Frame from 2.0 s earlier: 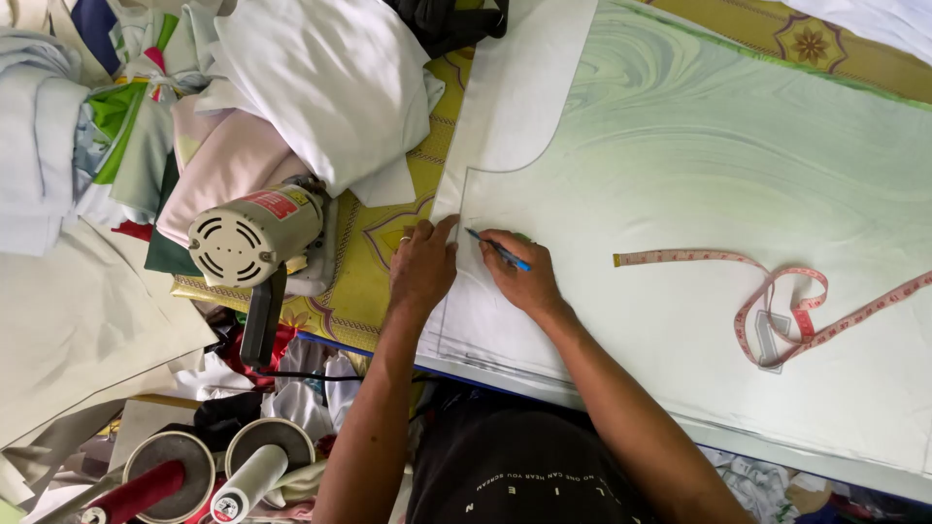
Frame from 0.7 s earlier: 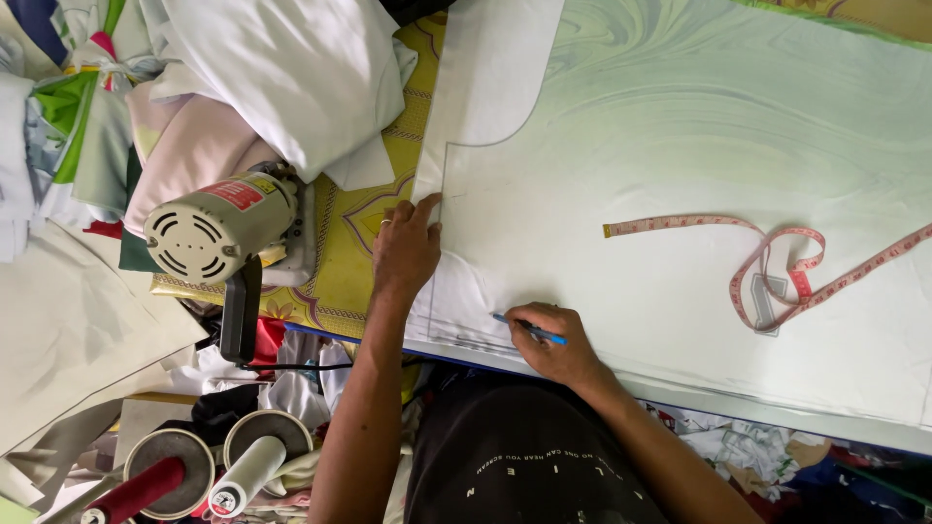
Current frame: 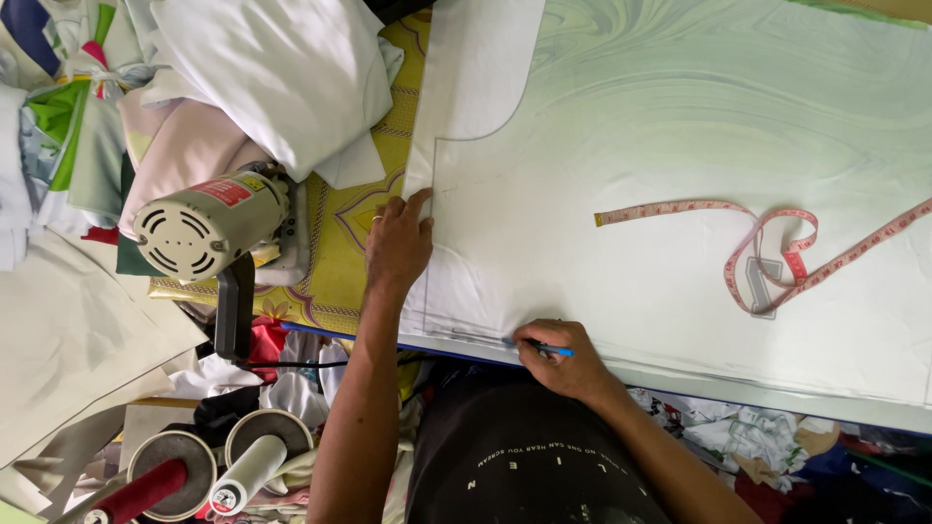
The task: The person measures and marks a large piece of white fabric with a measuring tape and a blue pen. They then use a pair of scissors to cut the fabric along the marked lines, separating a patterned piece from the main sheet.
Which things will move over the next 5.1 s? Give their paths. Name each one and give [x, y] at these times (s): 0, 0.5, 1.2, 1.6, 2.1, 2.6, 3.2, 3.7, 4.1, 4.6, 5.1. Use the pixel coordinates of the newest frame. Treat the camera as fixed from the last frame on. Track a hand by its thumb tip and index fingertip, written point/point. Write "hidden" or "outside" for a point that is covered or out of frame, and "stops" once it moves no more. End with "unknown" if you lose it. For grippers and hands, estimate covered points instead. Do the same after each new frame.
blue pen: [543, 348] [554, 356] [650, 224] [625, 234] [508, 344] [505, 357] [503, 349] [506, 346] stops
pink measuring tape: [779, 252] [779, 252] [784, 262] [771, 269] [645, 269] [646, 303] stops
left hand: [424, 221]/[424, 191] [488, 327]/[487, 305] [488, 341]/[485, 321] [488, 314]/[479, 310] [449, 252]/[440, 247] [447, 251]/[439, 229] [443, 249]/[441, 227] [445, 249]/[441, 226] [442, 249]/[441, 226] [461, 252]/[444, 226] [462, 250]/[442, 224]
right hand: [521, 342]/[512, 341] [526, 349]/[518, 347] [665, 237]/[660, 206] [627, 245]/[622, 233] [494, 355]/[496, 331] [497, 362]/[503, 346] [488, 363]/[501, 355] [486, 359]/[503, 355] [487, 358]/[503, 356] [493, 360]/[508, 356] [495, 359]/[504, 357]

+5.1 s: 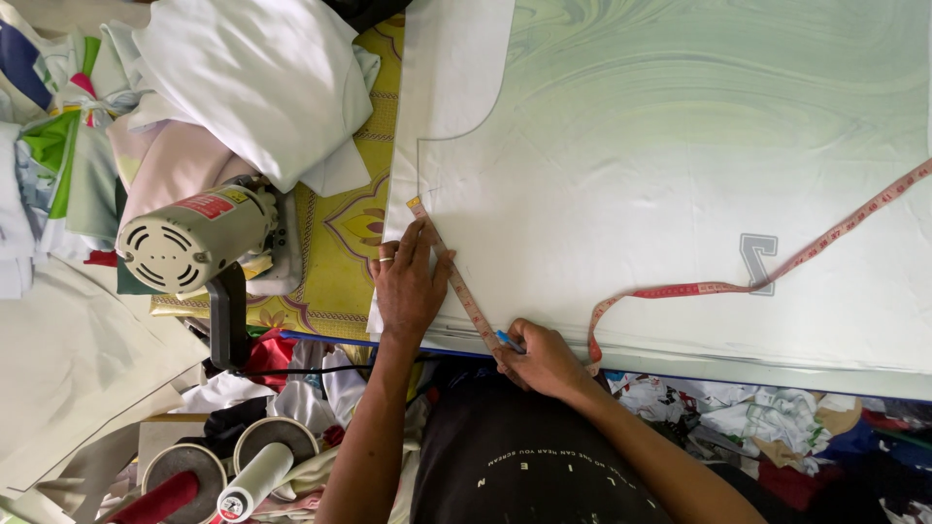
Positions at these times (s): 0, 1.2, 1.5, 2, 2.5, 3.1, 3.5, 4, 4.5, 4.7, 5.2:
blue pen: [508, 341] [607, 187] [609, 164] [630, 65] outside outside [623, 84] [722, 329] outside outside outside
pink measuring tape: [638, 293] [645, 253] [649, 244] [708, 129] outside outside [688, 20] [822, 185] outside outside outside
left hand: [451, 249]/[430, 225] [493, 221]/[476, 198] [495, 218]/[472, 191] [488, 201]/[474, 175] [486, 204]/[471, 176] [485, 204]/[471, 176] [489, 213]/[465, 183] [664, 310]/[675, 281] [796, 339]/[781, 335] [918, 356]/[916, 342] outside/[900, 403]
right hand: [492, 354]/[502, 352] [611, 206]/[607, 199] [615, 181]/[608, 175] [644, 70]/[642, 77] outside outside [644, 93]/[639, 94] [720, 338]/[714, 322] outside outside outside

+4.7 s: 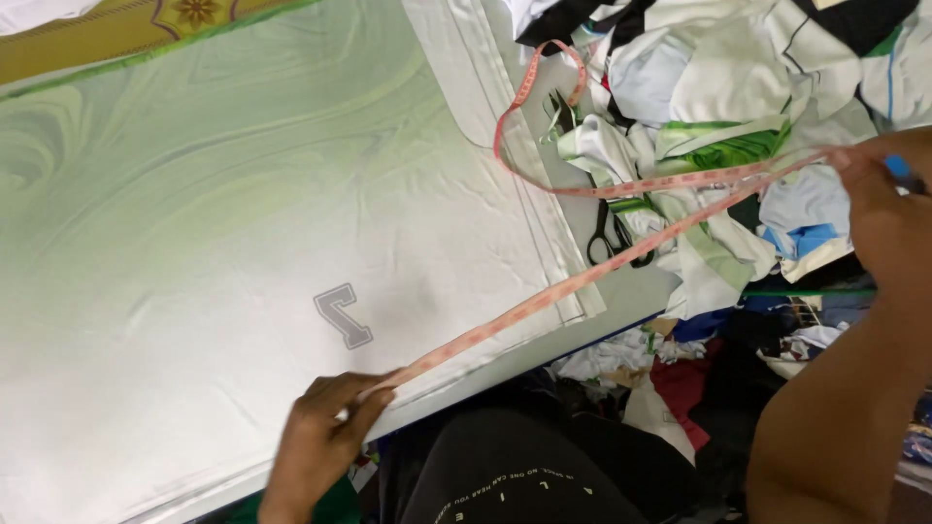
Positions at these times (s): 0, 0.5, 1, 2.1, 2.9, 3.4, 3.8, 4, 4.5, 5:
blue pen: [901, 170] [589, 348] [583, 367] [584, 306] [572, 295] [579, 362] [568, 363] [567, 372] stops
pink measuring tape: [684, 221] [719, 217] [716, 215] [716, 215] [716, 215] [717, 214] [729, 211] [725, 213] stops
left hand: [390, 400]/[397, 380] [527, 400]/[504, 392] [516, 354]/[523, 331] [518, 339]/[521, 326] [527, 343]/[506, 330] [504, 282]/[514, 280] [523, 310]/[519, 285] [519, 304]/[512, 277] [523, 325]/[513, 282] [522, 324]/[512, 281]
right hand: [847, 143]/[834, 153] [599, 326]/[558, 330] [555, 351]/[550, 343] [552, 301]/[548, 296] [539, 285]/[523, 283] [547, 349]/[552, 339] [534, 350]/[546, 340] [531, 361]/[544, 349] [539, 355]/[547, 340] [545, 356]/[542, 353]

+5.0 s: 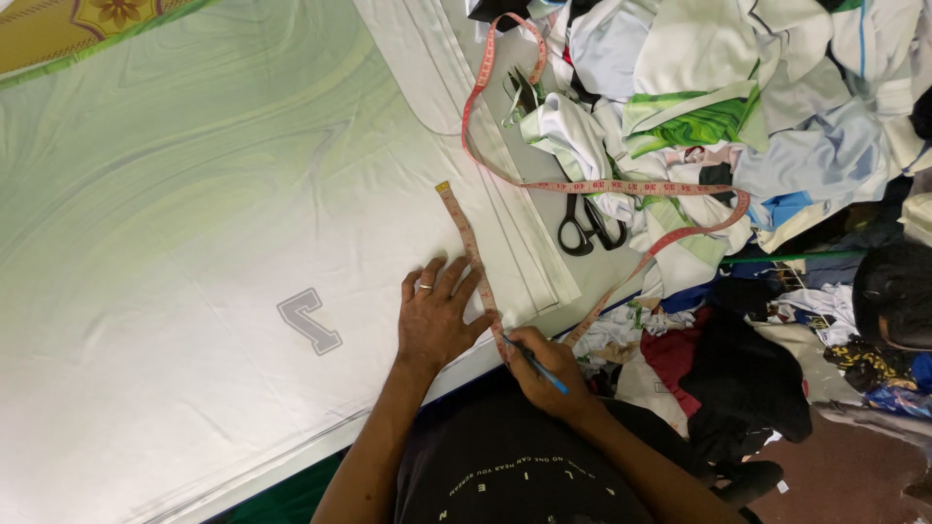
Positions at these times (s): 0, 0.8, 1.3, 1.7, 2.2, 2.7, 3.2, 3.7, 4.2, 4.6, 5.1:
blue pen: [534, 364] [536, 338] [512, 256] [513, 237] [489, 184] [488, 180] [474, 137] [453, 140] [437, 135] [426, 128] [405, 96]
pink measuring tape: [684, 189] [680, 190] [678, 191] [678, 187] [668, 187] [666, 186] [671, 185] [574, 176] [562, 177] [556, 175] [546, 175]
left hand: [492, 315]/[478, 271] [476, 272]/[459, 230] [476, 270]/[458, 227] [475, 272]/[456, 220] [477, 274]/[451, 210] [476, 273]/[453, 212] [469, 275]/[450, 205] [455, 270]/[449, 205] stops
right hand: [514, 347]/[512, 343] [507, 325]/[499, 329] [488, 252]/[484, 246] [489, 247]/[482, 245] [465, 188]/[460, 183] [467, 182]/[458, 176] [459, 163]/[451, 156] [450, 166]/[441, 166] [432, 162]/[424, 164] [420, 153]/[411, 155] [393, 116]/[385, 117]

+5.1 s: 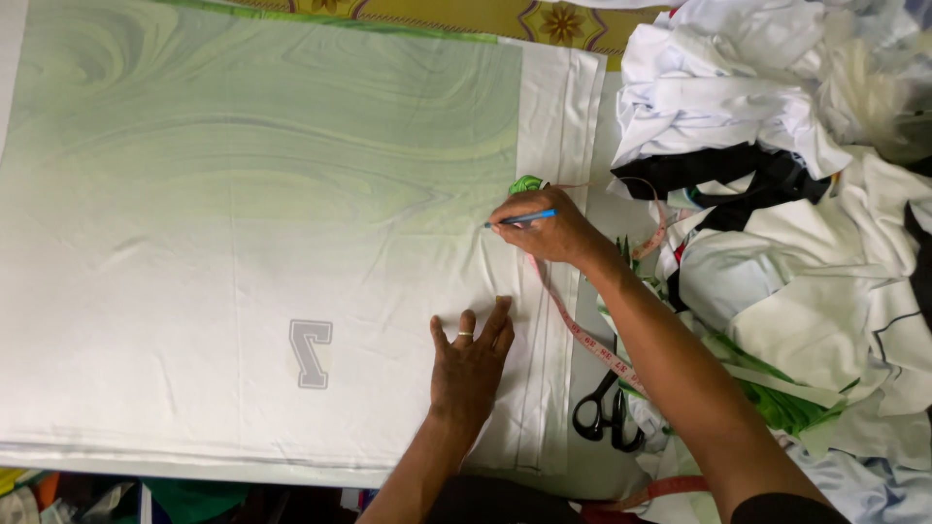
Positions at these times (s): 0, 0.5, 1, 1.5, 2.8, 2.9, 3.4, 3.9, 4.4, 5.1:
blue pen: [521, 218] [520, 160] [518, 113] [524, 74] [549, 126] [539, 197] [569, 329] [377, 503] [442, 469] [527, 424]
pink measuring tape: [604, 357] [607, 355] [606, 353] [606, 353] [590, 339] [588, 337] [537, 263] [293, 508] [318, 465] [688, 424]
left hand: [470, 388]/[504, 323] [476, 365]/[506, 316] [476, 362]/[505, 318] [474, 368]/[505, 319] [480, 363]/[504, 328] [482, 374]/[504, 335] [466, 476]/[480, 428] outside outside/[335, 511] [453, 244]/[466, 223]
right hand: [500, 228]/[493, 226] [493, 164]/[491, 161] [495, 116]/[491, 110] [497, 77]/[494, 72] [530, 113]/[520, 101] [521, 186]/[517, 168] [543, 308]/[539, 298] outside/[349, 514] [498, 259]/[498, 247] [491, 392]/[490, 380]

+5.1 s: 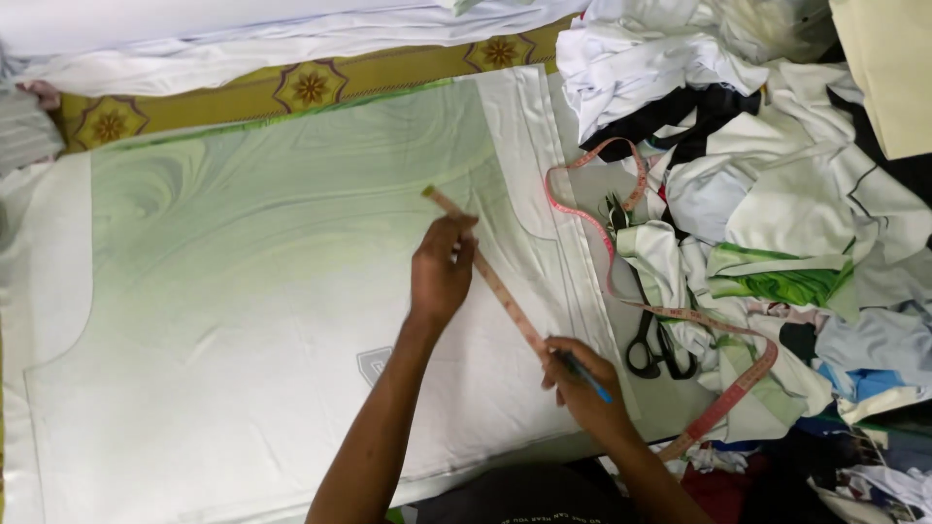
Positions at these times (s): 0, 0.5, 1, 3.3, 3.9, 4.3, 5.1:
blue pen: [584, 376] [534, 332] [531, 322] hidden [675, 283] [724, 266] hidden
pink measuring tape: [721, 325] [714, 323] [711, 319] hidden [843, 117] stops
black scissors: [655, 346] [655, 346] [655, 346] [655, 346] [679, 341] [695, 310] [649, 329]
white fabric scrap with green trim: [650, 259] [650, 259] [650, 259] [650, 259] [675, 241] [689, 245] [689, 254]
left hand: [470, 242]/[474, 221] [481, 210]/[473, 188] [477, 203]/[472, 179] [446, 365]/[446, 352] [452, 391]/[451, 385] [434, 408]/[431, 402] [446, 402]/[444, 396]
right hand: [543, 358]/[539, 350] [513, 315]/[513, 303] [509, 303]/[508, 292] unknown

